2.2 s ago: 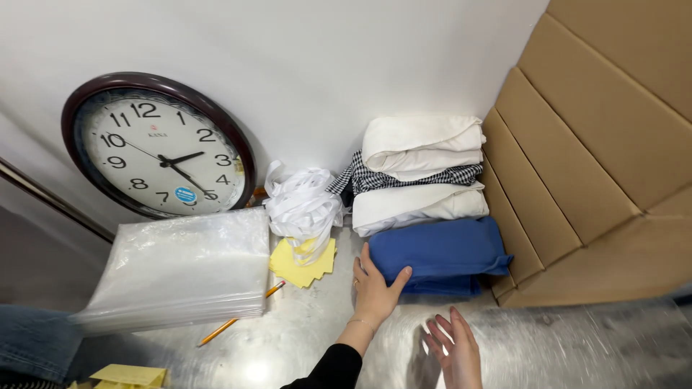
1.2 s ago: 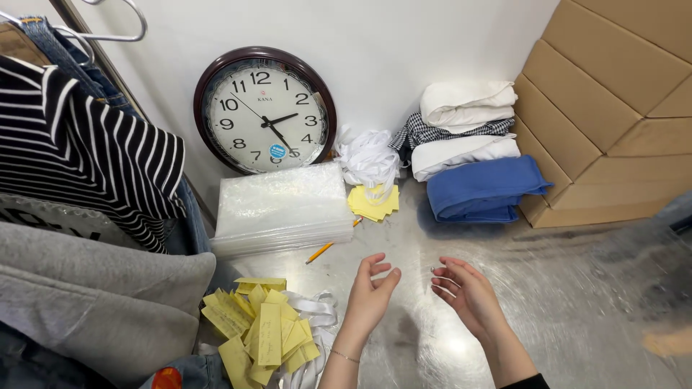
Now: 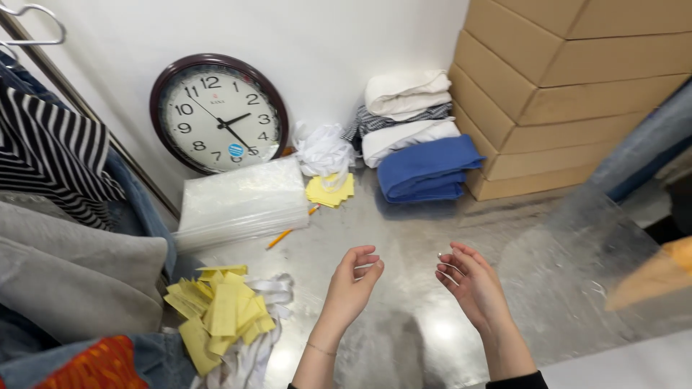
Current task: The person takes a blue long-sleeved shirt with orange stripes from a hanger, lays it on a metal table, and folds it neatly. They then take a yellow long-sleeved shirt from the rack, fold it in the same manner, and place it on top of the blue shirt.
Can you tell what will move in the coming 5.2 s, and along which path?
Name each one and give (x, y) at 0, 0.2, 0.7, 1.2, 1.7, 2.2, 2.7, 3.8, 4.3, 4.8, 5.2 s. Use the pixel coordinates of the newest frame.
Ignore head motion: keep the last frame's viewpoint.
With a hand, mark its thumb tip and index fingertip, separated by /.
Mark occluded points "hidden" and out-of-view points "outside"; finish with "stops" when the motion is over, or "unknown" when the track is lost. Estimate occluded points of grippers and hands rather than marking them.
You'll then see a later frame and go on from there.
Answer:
yellow long-sleeved shirt: (655, 277) (655, 277) (655, 277) (655, 277) (655, 277) (655, 277) (655, 277) outside outside outside outside
left hand: (379, 263)/(376, 251) (427, 300)/(422, 282) outside outside outside outside outside outside outside outside outside
right hand: (455, 252)/(453, 246) (514, 284)/(510, 277) outside outside outside outside outside outside outside outside outside

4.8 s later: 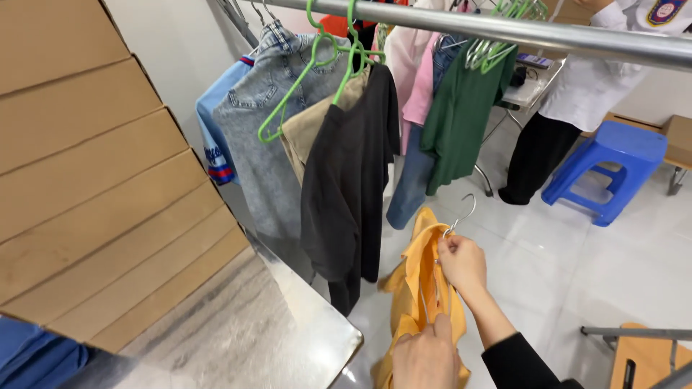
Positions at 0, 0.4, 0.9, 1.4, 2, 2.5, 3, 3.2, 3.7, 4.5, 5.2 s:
yellow long-sleeved shirt: (422, 292) (453, 362) outside outside outside outside outside outside outside outside outside
silver metal hanger: (446, 238) (513, 296) outside outside hidden hidden hidden hidden hidden hidden hidden
left hand: (441, 350)/(439, 333) outside outside (625, 368)/outside outside outside outside outside unknown
right hand: (445, 242)/(442, 259) (501, 297)/(498, 303) outside outside outside outside outside outside outside (157, 272)/(171, 278) (131, 328)/(147, 323)

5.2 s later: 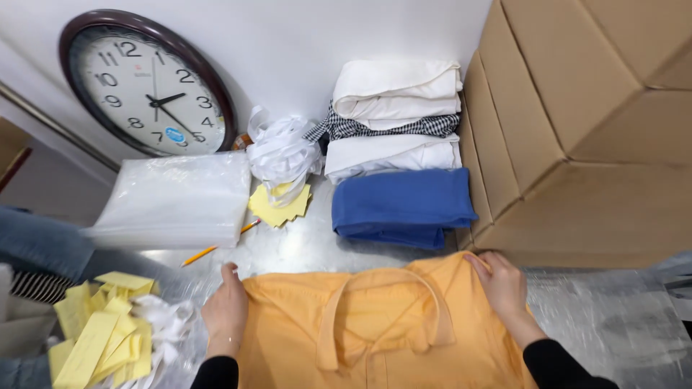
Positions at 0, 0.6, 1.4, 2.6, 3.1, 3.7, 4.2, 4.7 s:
yellow long-sleeved shirt: (373, 337) (389, 361) (383, 366) outside (411, 368) (414, 385) (404, 358) (400, 340)
left hand: (230, 284)/(235, 273) (340, 281)/(338, 301) outside outside outside outside (254, 388)/(262, 381) outside
right hand: (469, 258)/(481, 264) (434, 284)/(444, 296) (385, 386)/(378, 353) (390, 366)/(391, 346) outside outside outside outside

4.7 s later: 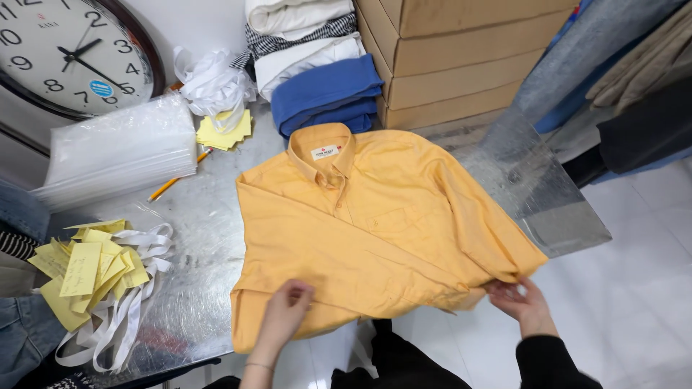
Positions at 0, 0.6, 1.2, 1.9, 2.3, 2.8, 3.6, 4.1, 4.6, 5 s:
yellow long-sleeved shirt: (362, 232) (351, 238) (346, 237) (353, 241) (353, 240) (350, 228) (360, 239) (368, 256) stops
left hand: (311, 290)/(311, 290) (292, 232)/(329, 229) (323, 329)/(308, 316) (278, 352)/(266, 350) (242, 225)/(228, 227) (236, 199)/(240, 189) (235, 230)/(236, 227) (287, 241)/(277, 215) (270, 240)/(274, 235) (279, 229)/(270, 211)
right hand: (514, 274)/(517, 285) (390, 296)/(395, 291) (460, 204)/(447, 205) (467, 218)/(473, 232) (430, 158)/(439, 154) (412, 144)/(414, 139) (460, 167)/(455, 171) (426, 201)/(407, 173) (426, 184)/(420, 188) (417, 184)/(412, 167)

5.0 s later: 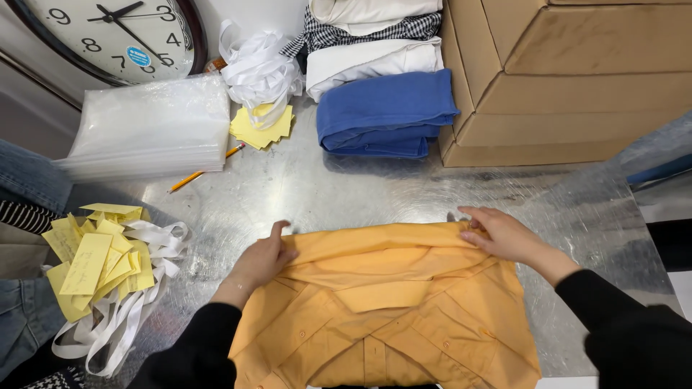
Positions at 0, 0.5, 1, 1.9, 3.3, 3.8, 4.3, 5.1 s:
yellow long-sleeved shirt: (384, 303) (380, 316) (378, 319) (378, 317) (373, 330) (375, 337) (375, 345) (366, 343)
left hand: (294, 253)/(289, 229) (279, 265)/(287, 261) (293, 289)/(285, 261) (272, 286)/(283, 280) (271, 309)/(265, 278) (267, 324)/(273, 303) (281, 353)/(275, 318) (281, 356)/(271, 357)
right hand: (464, 237)/(462, 212) (473, 258)/(459, 250) (464, 293)/(475, 286) (471, 288)/(460, 278) (472, 312)/(466, 263) (471, 292)/(453, 269) (467, 316)/(466, 282) (461, 327)/(483, 329)

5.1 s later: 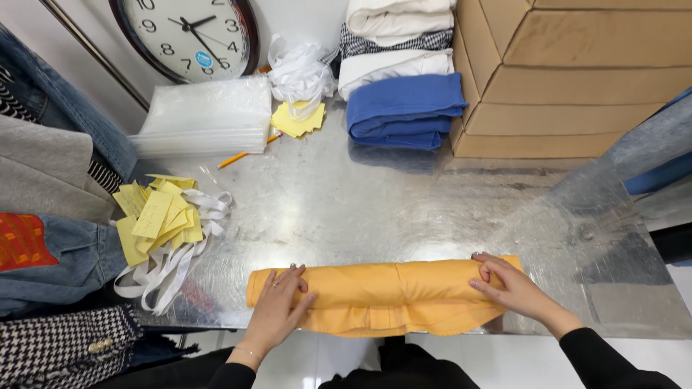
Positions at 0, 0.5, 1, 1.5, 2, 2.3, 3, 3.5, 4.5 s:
yellow long-sleeved shirt: (387, 294) (388, 283) (388, 300) (393, 294) (388, 282) (389, 278) (431, 263) (434, 271) (462, 260)
left hand: (314, 294)/(304, 298) (316, 291)/(310, 270) (334, 327)/(321, 291) (396, 314)/(386, 270) (303, 310)/(289, 271) (293, 312)/(283, 276) (415, 230)/(407, 244) (508, 238)/(504, 242) (422, 281)/(435, 235)
right hand: (472, 284)/(492, 286) (463, 287)/(464, 265) (456, 323)/(469, 302) (390, 313)/(390, 278) (497, 287)/(504, 259) (460, 267)/(476, 240) (428, 259)/(405, 266) (422, 303)/(421, 303) (508, 238)/(507, 249)

